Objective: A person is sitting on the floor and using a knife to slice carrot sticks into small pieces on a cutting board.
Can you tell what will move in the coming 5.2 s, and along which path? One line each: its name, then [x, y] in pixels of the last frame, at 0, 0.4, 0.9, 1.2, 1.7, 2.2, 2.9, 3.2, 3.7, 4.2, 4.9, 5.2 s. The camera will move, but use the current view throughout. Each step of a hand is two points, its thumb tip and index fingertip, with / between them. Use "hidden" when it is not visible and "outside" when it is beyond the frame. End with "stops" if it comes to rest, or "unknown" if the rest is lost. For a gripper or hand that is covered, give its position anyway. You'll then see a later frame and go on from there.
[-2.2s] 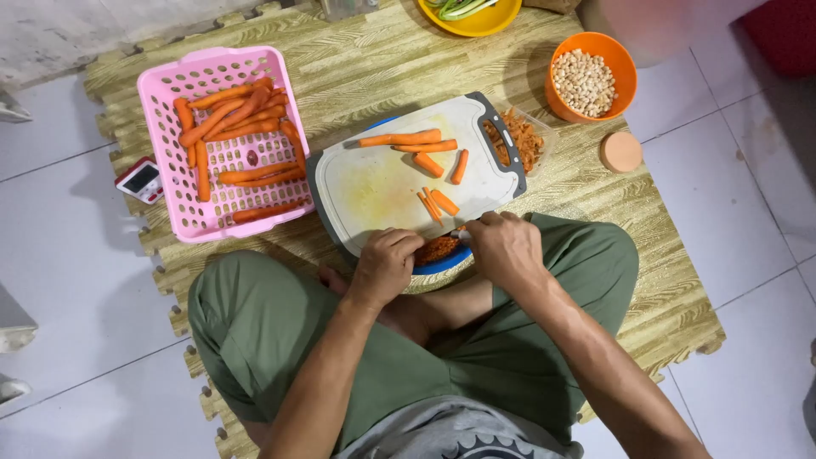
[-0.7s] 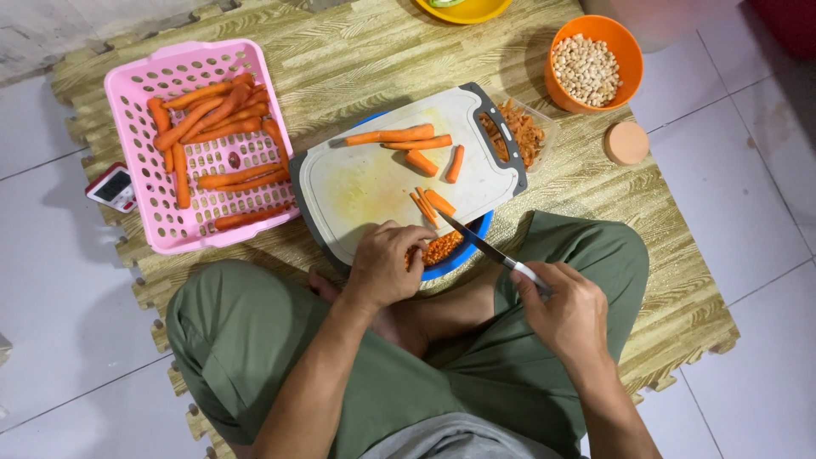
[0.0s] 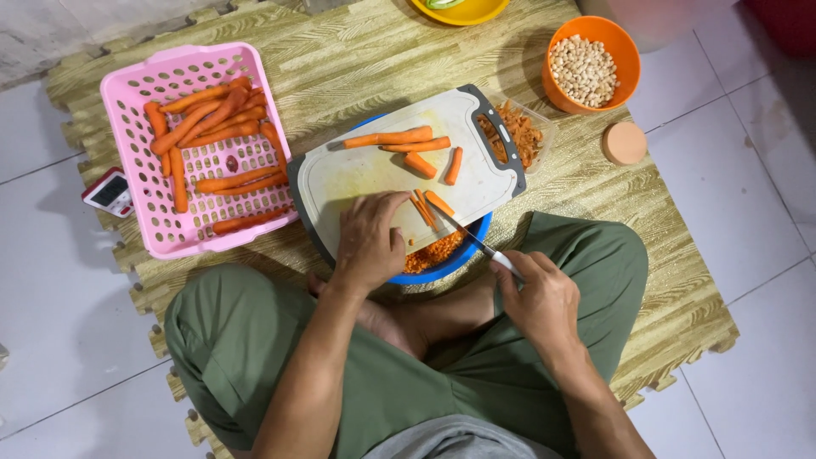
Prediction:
kitchen knife with white-grey handle: [477, 244] [476, 246] [481, 250] [472, 260] [467, 264] [451, 264] [448, 271] [443, 269] [439, 265] [433, 259] stops
bunch of thin carrot sticks: [422, 208] [423, 210] [413, 230] [410, 227] [406, 233] [405, 231] [404, 236] [402, 238] stops
left hand: [399, 232]/[411, 194] [414, 241]/[413, 198] [410, 236]/[411, 221] [411, 236]/[408, 225] [393, 249]/[400, 224] [411, 235]/[409, 226] stops
right hand: [499, 268]/[502, 257] [496, 270]/[498, 258] [505, 273]/[509, 261] [493, 288]/[495, 276] [485, 295]/[487, 280] [470, 304]/[470, 276] [470, 310]/[469, 282] [466, 307]/[464, 281] [456, 304]/[452, 274] [450, 298]/[446, 270] [448, 301]/[445, 273] [444, 293]/[442, 267]

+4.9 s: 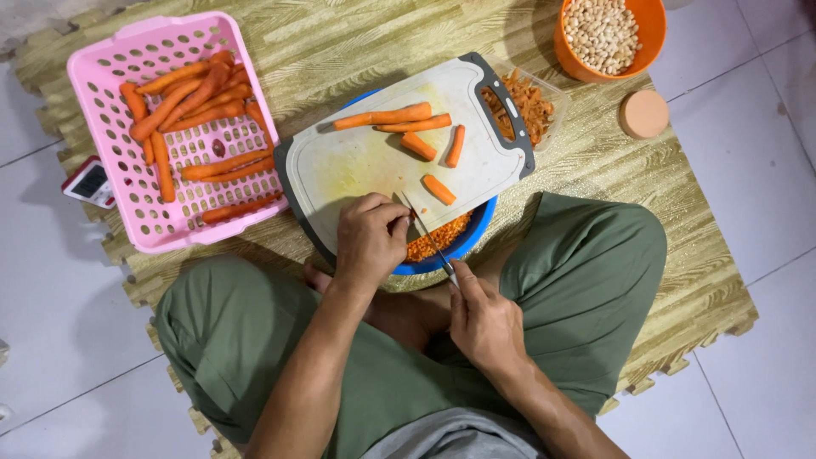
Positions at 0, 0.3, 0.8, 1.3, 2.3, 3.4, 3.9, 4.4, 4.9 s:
kitchen knife with white-grey handle: [435, 245] [431, 241] [429, 239] [430, 245] [422, 236] stops
right hand: [453, 289]/[450, 260] [449, 280]/[446, 252] [449, 279]/[445, 252] [453, 289]/[449, 258] [442, 278]/[438, 249] [440, 277]/[436, 252] [441, 278]/[438, 251] [444, 291]/[441, 261] [439, 285]/[434, 256]

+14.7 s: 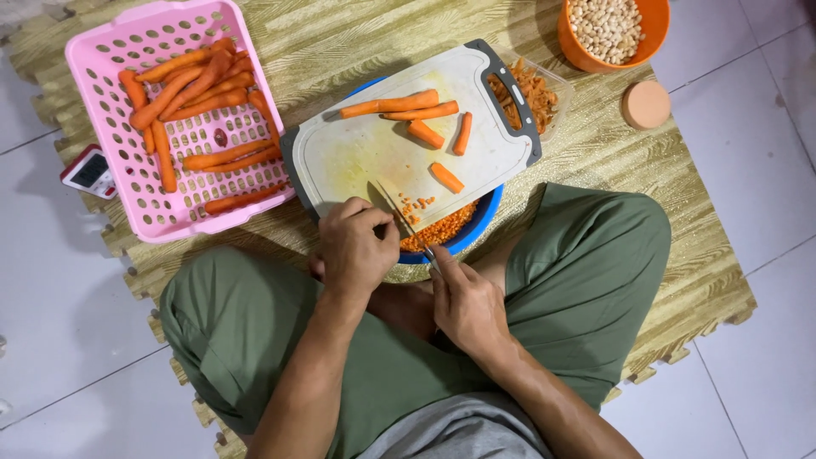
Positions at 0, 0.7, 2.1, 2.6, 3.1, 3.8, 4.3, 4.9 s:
kitchen knife with white-grey handle: [411, 229] [411, 231] [421, 226] [422, 234] [431, 238] [461, 212] [453, 204] [482, 233]
left hand: [390, 222]/[393, 219] [389, 224]/[390, 221] [390, 229]/[390, 219] [389, 233]/[384, 221] [395, 229]/[394, 217] [414, 215]/[422, 209] [404, 234]/[398, 211] [410, 239]/[405, 232]
right hand: [435, 274]/[430, 245] [435, 275]/[431, 247] [445, 272]/[439, 245] [445, 279]/[440, 252] [455, 281]/[451, 251] [485, 256]/[481, 230] [492, 218]/[482, 202] [522, 244]/[505, 226]

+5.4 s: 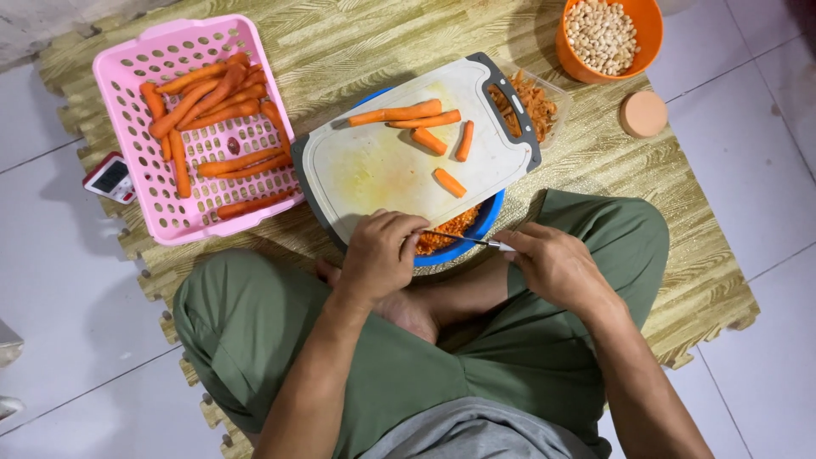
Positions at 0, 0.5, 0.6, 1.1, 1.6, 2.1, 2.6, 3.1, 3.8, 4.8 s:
kitchen knife with white-grey handle: [473, 240] [468, 229] [459, 226] [487, 223] [510, 250] [513, 249] [506, 229] [472, 241] [451, 237] [443, 233]
short flat carrot slice: [449, 182] [449, 182] [449, 182] [449, 182] [449, 182] [449, 182] [449, 182] [423, 197] [417, 202] [417, 203]
left hand: [417, 238]/[430, 226] [407, 237]/[411, 216] [407, 237]/[411, 215] [407, 237]/[413, 221] [402, 236]/[410, 216] [417, 211]/[412, 170] [424, 226]/[435, 214] [418, 212]/[413, 194] [424, 219]/[416, 197] [420, 219]/[417, 206]
right hand: [510, 252]/[494, 233] [517, 231]/[486, 225] [502, 231]/[469, 222] [523, 221]/[507, 223] [544, 262]/[542, 248] [541, 263]/[543, 247] [523, 256]/[532, 238] [489, 268]/[491, 249] [472, 275]/[466, 246] [476, 274]/[463, 243]

